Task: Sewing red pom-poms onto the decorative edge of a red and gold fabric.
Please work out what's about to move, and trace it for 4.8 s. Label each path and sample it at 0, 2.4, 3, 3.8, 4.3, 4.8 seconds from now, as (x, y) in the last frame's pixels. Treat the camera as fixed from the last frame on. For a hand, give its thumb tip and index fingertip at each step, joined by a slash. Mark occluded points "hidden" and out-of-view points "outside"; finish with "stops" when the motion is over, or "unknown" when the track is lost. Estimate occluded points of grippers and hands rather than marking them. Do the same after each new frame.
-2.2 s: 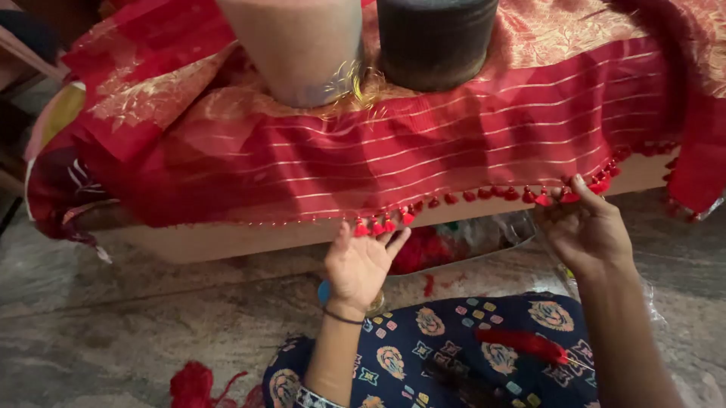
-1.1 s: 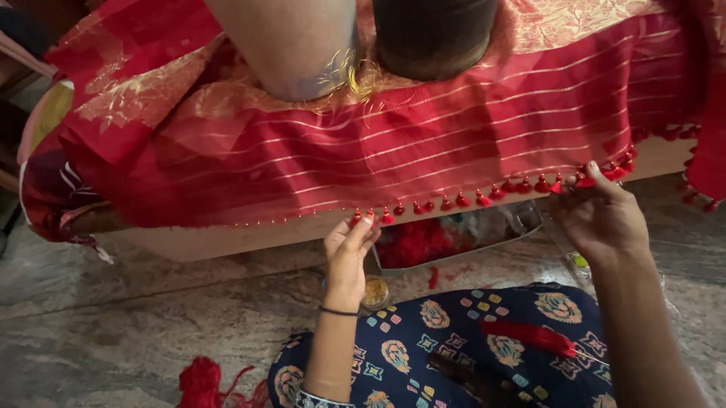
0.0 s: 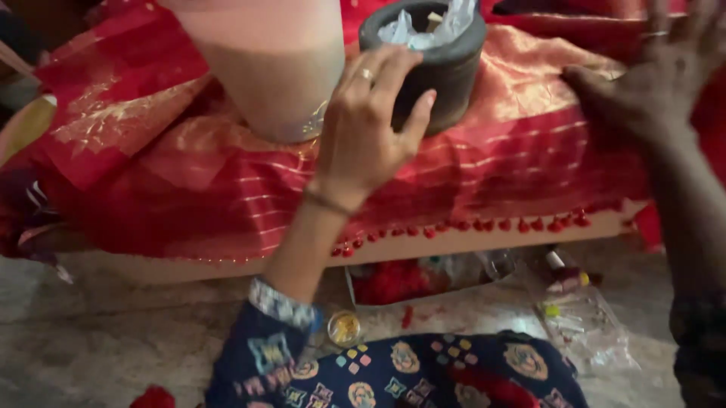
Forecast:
red and gold fabric with pom-pom edge: (397, 170) (487, 131) (475, 164) (449, 155) (448, 143) (462, 159)
large plastic container with pink lid: (270, 59) (270, 59) (454, 28) (203, 69) (215, 72) (215, 72)
black stone mortar: (429, 62) outside (492, 18) (492, 18) (541, 46) (565, 60)
bunch of gold threads: (315, 122) (315, 122) (504, 64) (278, 123) (311, 129) (311, 129)
left hand: (420, 85)/(410, 54) (237, 146)/(209, 124) (248, 89)/(232, 72) (193, 73)/(207, 71) (253, 184)/(224, 171) (259, 211)/(237, 208)
right hand: (581, 65)/outside outside (501, 104)/(506, 36) (243, 153)/(286, 81) unknown

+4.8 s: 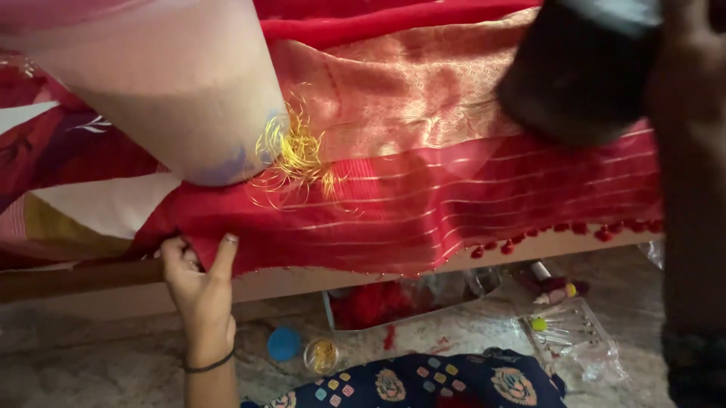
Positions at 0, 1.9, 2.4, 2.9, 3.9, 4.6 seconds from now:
red and gold fabric with pom-pom edge: (465, 176) (507, 151) (493, 172) stops
black stone mortar: (584, 66) (429, 79) stops
short red thread bundle on a needle: (481, 396) (481, 396) (481, 396) (489, 380) (541, 331) (511, 366)
left hand: (231, 236)/(204, 234) (512, 197)/(516, 146) (490, 302)/(493, 282) outside (590, 337)/(596, 335) outside

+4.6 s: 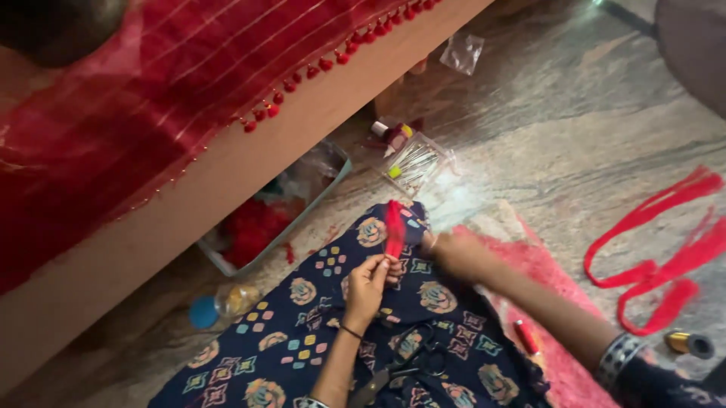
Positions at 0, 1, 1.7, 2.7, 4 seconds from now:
red and gold fabric with pom-pom edge: (193, 79) (193, 79) (204, 58) (186, 83) (182, 83)
short red thread bundle on a needle: (394, 230) (369, 237) (306, 201) hidden (224, 152)
dark brown comb: (417, 239) hidden hidden (336, 303) (336, 303)
left hand: (386, 261)/(395, 260) (343, 255)/(350, 250) (222, 144)/(221, 139) (223, 169)/(226, 171) (219, 175)/(215, 174)
right hand: (435, 249)/(438, 244) (379, 269)/(380, 260) (324, 187)/(322, 190) (237, 153)/(230, 150) (239, 163)/(234, 160)

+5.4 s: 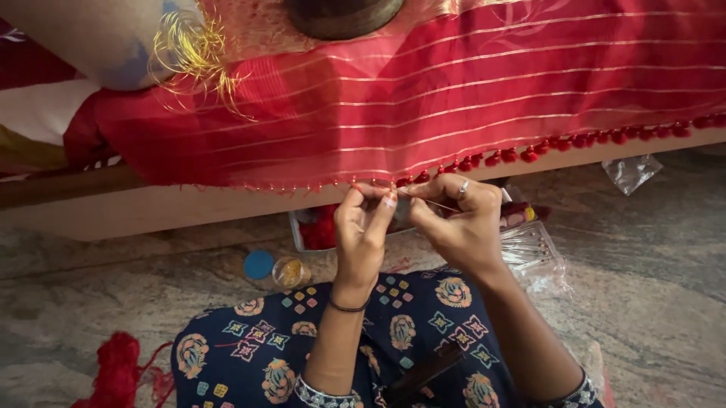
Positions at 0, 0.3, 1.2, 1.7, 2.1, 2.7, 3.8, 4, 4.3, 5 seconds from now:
red and gold fabric with pom-pom edge: (408, 102) (410, 103) (413, 103) (409, 102) (417, 99) (432, 92) (412, 99) (408, 99) (424, 88) (428, 95)
short red thread bundle on a needle: (449, 209) (451, 209) (446, 207) hidden hidden hidden (428, 115) (428, 115) (416, 197) (409, 204)
left hand: (391, 197)/(387, 198) (391, 197)/(389, 197) (395, 197)/(393, 197) (394, 196)/(389, 195) (400, 203)/(409, 180) (412, 186)/(428, 189) (408, 183)/(427, 189) (409, 186)/(427, 183) (412, 196)/(408, 165) (404, 200)/(388, 203)
right hand: (418, 197)/(414, 190) (419, 198)/(418, 194) (414, 194)/(416, 189) (405, 187)/(408, 175) (420, 199)/(418, 189) (437, 163)/(434, 156) outside outside (567, 87)/(572, 88) (423, 186)/(413, 190)

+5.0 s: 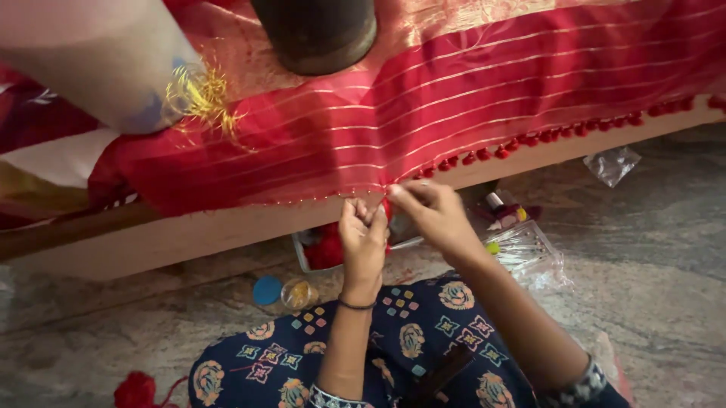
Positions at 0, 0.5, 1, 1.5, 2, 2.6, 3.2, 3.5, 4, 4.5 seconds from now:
red and gold fabric with pom-pom edge: (391, 113) (404, 109) (410, 114) (395, 113) (392, 112) (387, 114) (393, 119) (399, 118) (395, 118) (400, 122)
short red thread bundle on a needle: (387, 210) (407, 207) (424, 225) (398, 229) (404, 240) (400, 226) (413, 226) (398, 222) (398, 218) (406, 221)
dark brown comb: (442, 373) (442, 373) (442, 373) (442, 373) (442, 373) (442, 373) (434, 383) (433, 344) (432, 227) (495, 230)
left hand: (383, 206)/(369, 211) (391, 199)/(400, 200) (397, 205)/(406, 201) (390, 204)/(403, 200) (387, 215)/(385, 207) (387, 196)/(398, 195) (392, 198)/(405, 197) (393, 196)/(406, 198) (387, 195)/(401, 197) (401, 197)/(409, 197)
right hand: (396, 191)/(389, 197) (410, 212)/(397, 218) (449, 243)/(432, 252) (418, 265)/(407, 254) (396, 203)/(390, 209) (407, 264)/(407, 235) outside/(440, 395) (442, 350)/(430, 340) (456, 233)/(443, 214) (444, 209)/(432, 209)

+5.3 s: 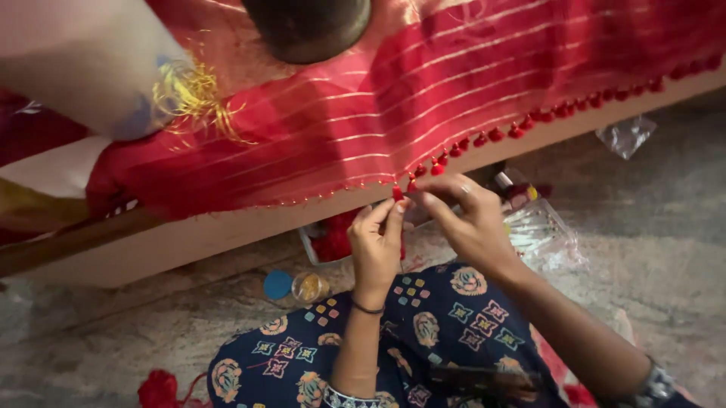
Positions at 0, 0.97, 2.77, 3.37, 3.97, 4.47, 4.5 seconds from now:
red and gold fabric with pom-pom edge: (391, 102) (374, 85) (416, 69) (414, 73) (406, 82) stops
left hand: (400, 200)/(405, 195) (395, 192)/(397, 185) (406, 179)/(408, 180) (409, 175)/(410, 174) (408, 178)/(410, 179) (405, 182)/(409, 179) (403, 183)/(409, 181)
right hand: (423, 201)/(416, 193) (401, 177)/(400, 164) unknown

